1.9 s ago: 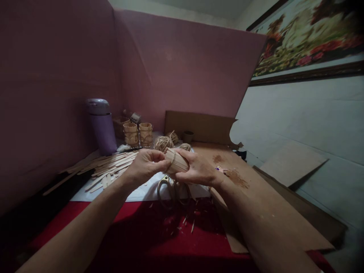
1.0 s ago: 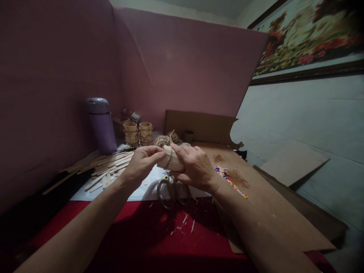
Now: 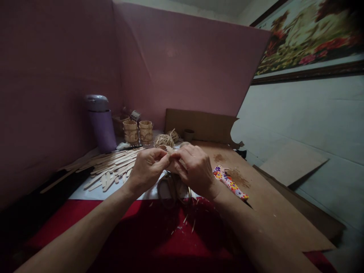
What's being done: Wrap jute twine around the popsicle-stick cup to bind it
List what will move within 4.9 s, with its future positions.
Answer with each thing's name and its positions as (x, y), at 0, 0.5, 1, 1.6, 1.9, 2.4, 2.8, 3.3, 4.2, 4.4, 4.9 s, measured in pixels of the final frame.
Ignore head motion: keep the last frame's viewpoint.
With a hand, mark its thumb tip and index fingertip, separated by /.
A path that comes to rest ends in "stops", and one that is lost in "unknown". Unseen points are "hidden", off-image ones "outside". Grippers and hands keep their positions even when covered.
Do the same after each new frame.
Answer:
right hand: (173, 158)/(173, 158) (173, 159)/(173, 159) (175, 157)/(172, 157) (175, 160)/(172, 160) (175, 157)/(173, 159) (175, 158)/(172, 160) (175, 159)/(173, 161) (177, 154)/(176, 154) (178, 170)/(171, 147) stops

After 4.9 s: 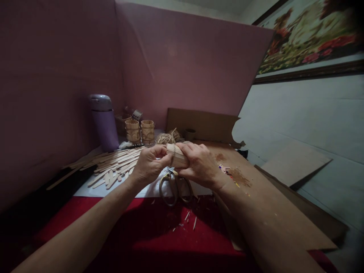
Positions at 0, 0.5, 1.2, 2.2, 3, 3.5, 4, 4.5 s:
left hand: (172, 155)/(168, 163) (169, 156)/(167, 163) (171, 156)/(172, 161) (169, 154)/(172, 159) (167, 155)/(173, 158) (168, 152)/(169, 155) (170, 151)/(172, 153) (169, 152)/(171, 156)

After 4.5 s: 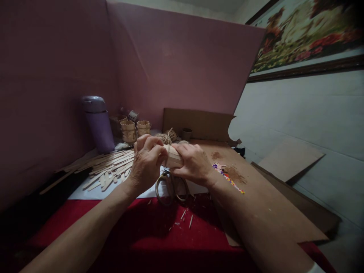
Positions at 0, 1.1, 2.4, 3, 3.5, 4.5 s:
popsicle-stick cup with twine band: (173, 157) (175, 152) (175, 157) (163, 158) (164, 157) (167, 158)
left hand: (164, 152)/(166, 157) (162, 147)/(162, 147) (151, 140)/(155, 144) (174, 156)/(163, 144) (176, 162)/(168, 145) (169, 168)/(170, 148)
right hand: (172, 168)/(170, 149) (171, 164)/(171, 145) (172, 156)/(168, 154) (178, 143)/(176, 139) (173, 153)/(175, 158) (172, 156)/(175, 163)

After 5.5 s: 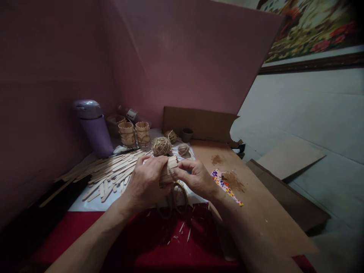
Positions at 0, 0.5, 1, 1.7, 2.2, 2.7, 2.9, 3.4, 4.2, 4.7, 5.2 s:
popsicle-stick cup with twine band: (168, 171) (168, 168) (168, 168) (169, 168) (168, 168) (168, 172) (166, 180) (164, 174) (164, 176) (160, 166) (163, 166)
left hand: (169, 178)/(171, 163) (169, 174)/(172, 159) (173, 177)/(170, 155) (172, 176)/(169, 156) (171, 175)/(169, 156) (174, 179)/(171, 155) (176, 182)/(172, 153) (174, 173)/(162, 149) (172, 169)/(160, 150) (173, 170)/(153, 147) (174, 174)/(154, 141)
right hand: (175, 171)/(178, 179) (174, 167)/(178, 173) (174, 168)/(181, 175) (174, 170)/(177, 176) (174, 170)/(178, 176) (177, 166)/(181, 174) (176, 169)/(178, 178) (187, 163)/(178, 164) (176, 168)/(172, 167) (176, 167)/(175, 166) (173, 168)/(170, 174)

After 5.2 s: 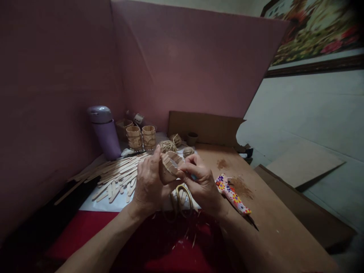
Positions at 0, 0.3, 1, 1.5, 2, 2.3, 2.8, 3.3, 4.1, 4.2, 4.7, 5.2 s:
popsicle-stick cup with twine band: (169, 169) (169, 173) (170, 177) (171, 178) (172, 178) (171, 178) (170, 177) (169, 177) (169, 176) (169, 176) (169, 175) (169, 173)
left hand: (179, 177)/(160, 145) (180, 178)/(173, 158) (179, 183)/(177, 166) (179, 184)/(178, 167) (180, 184)/(179, 169) (180, 183)/(178, 168) (180, 182)/(177, 170) (177, 183)/(174, 172) (177, 182)/(175, 169) (177, 182)/(175, 169) (178, 182)/(174, 168) (173, 179)/(167, 154)
right hand: (178, 171)/(176, 177) (182, 168)/(178, 170) (180, 175)/(183, 180) (182, 177)/(185, 181) (185, 172)/(185, 181) (181, 176)/(183, 182) (184, 174)/(181, 172) (181, 176)/(179, 179) (181, 175)/(179, 179) (181, 176)/(178, 179) (185, 174)/(182, 176) (180, 173)/(181, 178)

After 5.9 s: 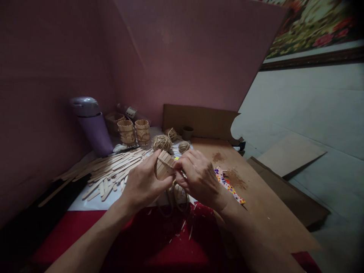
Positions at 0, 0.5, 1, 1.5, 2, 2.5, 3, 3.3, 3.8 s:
popsicle-stick cup with twine band: (164, 168) (164, 175) (162, 167) (164, 163) (165, 166) (162, 183) (162, 180) (143, 161) (144, 163)
left hand: (170, 174)/(166, 157) (175, 174)/(170, 162) (172, 172)/(163, 152) (174, 174)/(164, 148) (174, 175)/(166, 156) (177, 178)/(170, 155) (176, 178)/(166, 151) (155, 153)/(139, 136) (146, 151)/(138, 134)
right hand: (177, 167)/(176, 170) (208, 142)/(206, 142) (183, 166)/(175, 158) (176, 169)/(175, 170) (178, 164)/(177, 169) (177, 171)/(176, 177) (176, 170)/(175, 174) (175, 164)/(179, 170) (170, 188)/(171, 175)

